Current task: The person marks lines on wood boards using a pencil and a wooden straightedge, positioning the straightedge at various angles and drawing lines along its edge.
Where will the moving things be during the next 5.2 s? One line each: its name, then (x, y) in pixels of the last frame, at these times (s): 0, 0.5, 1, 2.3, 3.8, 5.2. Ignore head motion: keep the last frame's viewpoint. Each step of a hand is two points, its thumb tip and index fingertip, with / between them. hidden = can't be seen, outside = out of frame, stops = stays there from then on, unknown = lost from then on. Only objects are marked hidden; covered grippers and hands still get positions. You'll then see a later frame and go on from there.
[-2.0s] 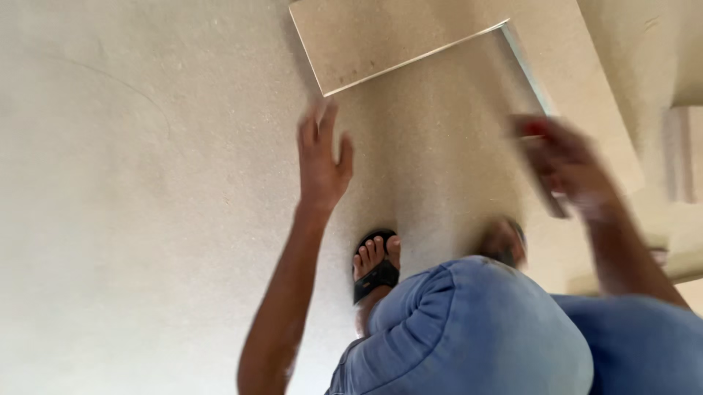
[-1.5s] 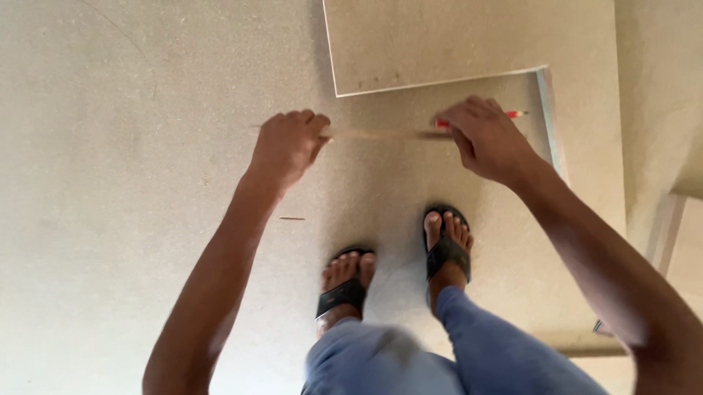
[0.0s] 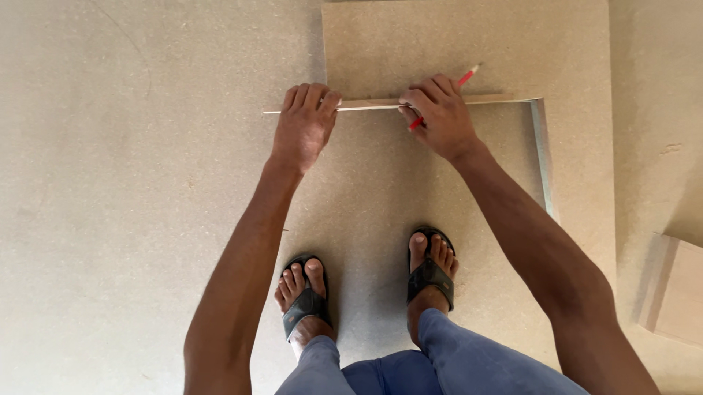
red pencil: (446, 95) (437, 96) (432, 97) (415, 65) (370, 121) (362, 71)
thin wooden straightedge strip: (389, 103) (389, 103) (384, 104) (384, 104) (378, 153) (385, 104)
left hand: (335, 109)/(337, 98) (333, 111)/(337, 96) (332, 110)/(335, 98) (344, 140)/(351, 105) (347, 191)/(347, 160) (349, 141)/(349, 106)
right hand: (402, 110)/(404, 101) (394, 112)/(393, 100) (392, 111)/(391, 104) (409, 37)/(395, 44) (368, 124)/(363, 120) (350, 81)/(346, 78)

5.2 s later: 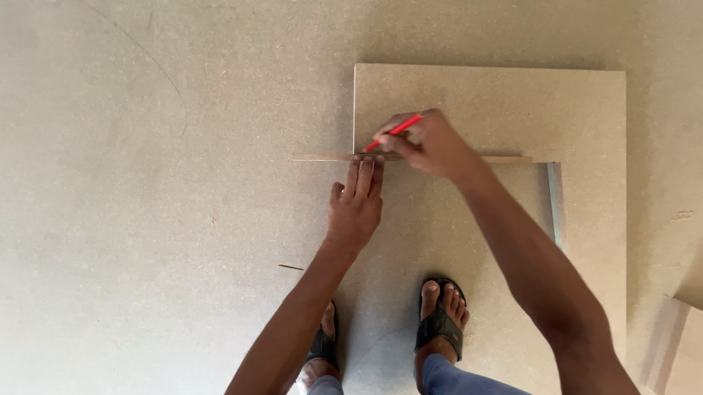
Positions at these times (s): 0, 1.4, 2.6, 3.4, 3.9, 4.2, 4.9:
red pencil: (393, 132) (396, 135) (608, 221) (525, 172) (515, 174) (516, 174) (535, 178)
thin wooden straightedge strip: (411, 158) (412, 158) (450, 149) (488, 172) (487, 176) stops
L-shaped MDF board: (535, 121) (535, 121) (524, 134) (497, 140) stops
left hand: (373, 190)/(376, 158) (372, 190)/(377, 159) (411, 153)/(416, 152) (457, 177)/(470, 165) stops
right hand: (382, 140)/(377, 136) (386, 146)/(379, 140) (596, 217)/(598, 210) (495, 189)/(514, 177) (492, 180)/(504, 179) (490, 179)/(504, 178) (494, 190)/(522, 177)

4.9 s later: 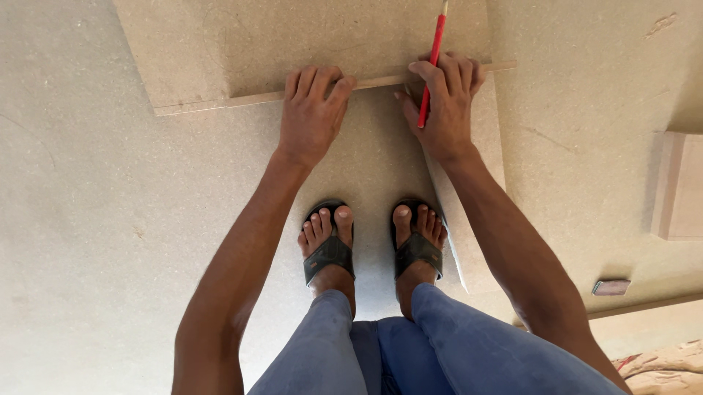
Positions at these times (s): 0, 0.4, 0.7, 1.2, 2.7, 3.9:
red pencil: (434, 61) (412, 63) (407, 61) (407, 62) (400, 64) (446, 68)
left hand: (345, 93)/(351, 81) (348, 92)/(353, 79) (347, 94)/(354, 79) (347, 93)/(352, 78) (350, 91)/(352, 81) (368, 112)/(370, 81)
right hand: (398, 94)/(414, 68) (387, 92)/(397, 79) (384, 87)/(392, 77) (384, 86)/(392, 78) (379, 87)/(388, 81) (406, 92)/(424, 70)

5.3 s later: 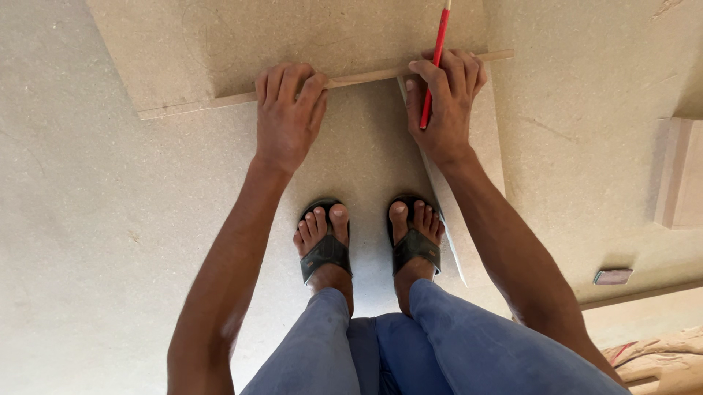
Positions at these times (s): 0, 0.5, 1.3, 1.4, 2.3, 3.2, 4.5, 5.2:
red pencil: (436, 61) (449, 57) (454, 17) (450, 18) (405, 26) (429, 24) (439, 9) (556, 76)
thin wooden straightedge strip: (364, 78) (365, 77) (354, 79) (355, 80) (351, 79) (355, 79) (351, 82) (512, 1)
left hand: (326, 91)/(322, 80) (382, 113)/(385, 74) (392, 111)/(395, 70) (392, 109)/(398, 66) (392, 110)/(395, 68) (385, 117)/(396, 69) (386, 116)/(393, 72) (325, 69)/outside
right hand: (411, 79)/(413, 65) (434, 74)/(426, 60) (455, 20)/outside (441, 25)/(427, 12) (396, 45)/(406, 47) (421, 44)/(440, 51) (423, 22)/(414, 10) (540, 75)/(543, 71)

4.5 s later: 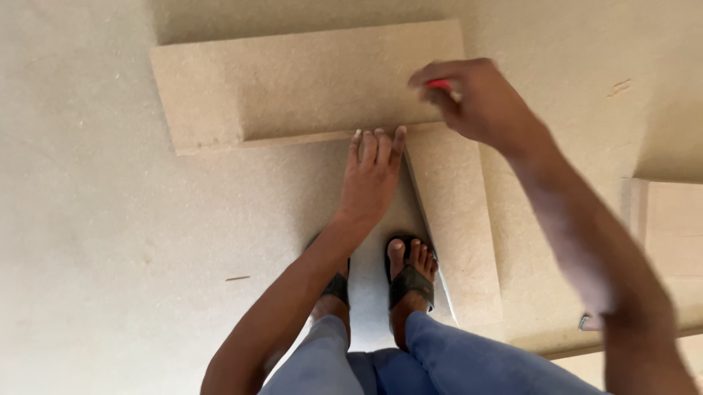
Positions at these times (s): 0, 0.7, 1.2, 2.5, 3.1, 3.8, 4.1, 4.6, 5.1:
red pencil: (438, 84) (533, 140) (552, 154) (452, 92) (417, 94) stops
thin wooden straightedge strip: (362, 133) (496, 80) (520, 87) (381, 100) stops
L-shaped MDF board: (375, 84) (375, 84) (380, 80) (281, 129) stops
left hand: (390, 162)/(399, 127) (342, 121)/(323, 34) (327, 150)/(330, 40) (292, 134)/(261, 101) (325, 109)/(323, 91) (350, 111)/(349, 98) (350, 110)/(348, 100) (351, 127)/(334, 74) (321, 186)/(288, 146)
right hand: (426, 93)/(418, 84) (520, 138)/(523, 135) (534, 157)/(538, 152) (436, 108)/(435, 99) (403, 117)/(407, 106) stops

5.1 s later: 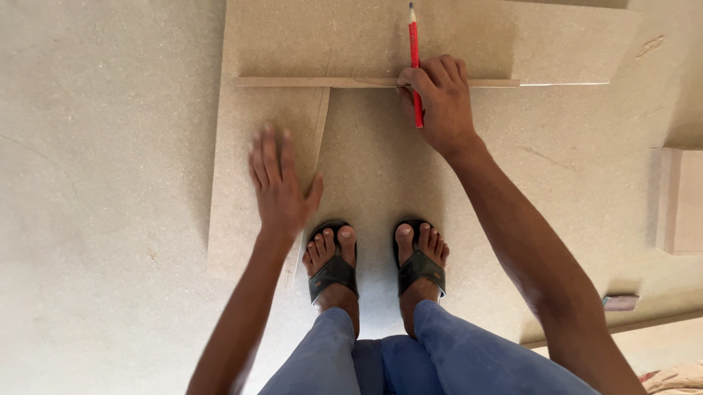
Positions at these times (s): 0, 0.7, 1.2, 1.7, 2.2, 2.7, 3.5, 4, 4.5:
left hand: (321, 173)/(283, 133) (335, 100)/(295, 42) (333, 113)/(285, 62) (330, 120)/(284, 67) (339, 98)/(324, 56) (346, 89)/(340, 73) (343, 89)/(339, 73) (345, 89)/(341, 75) (346, 93)/(335, 65)

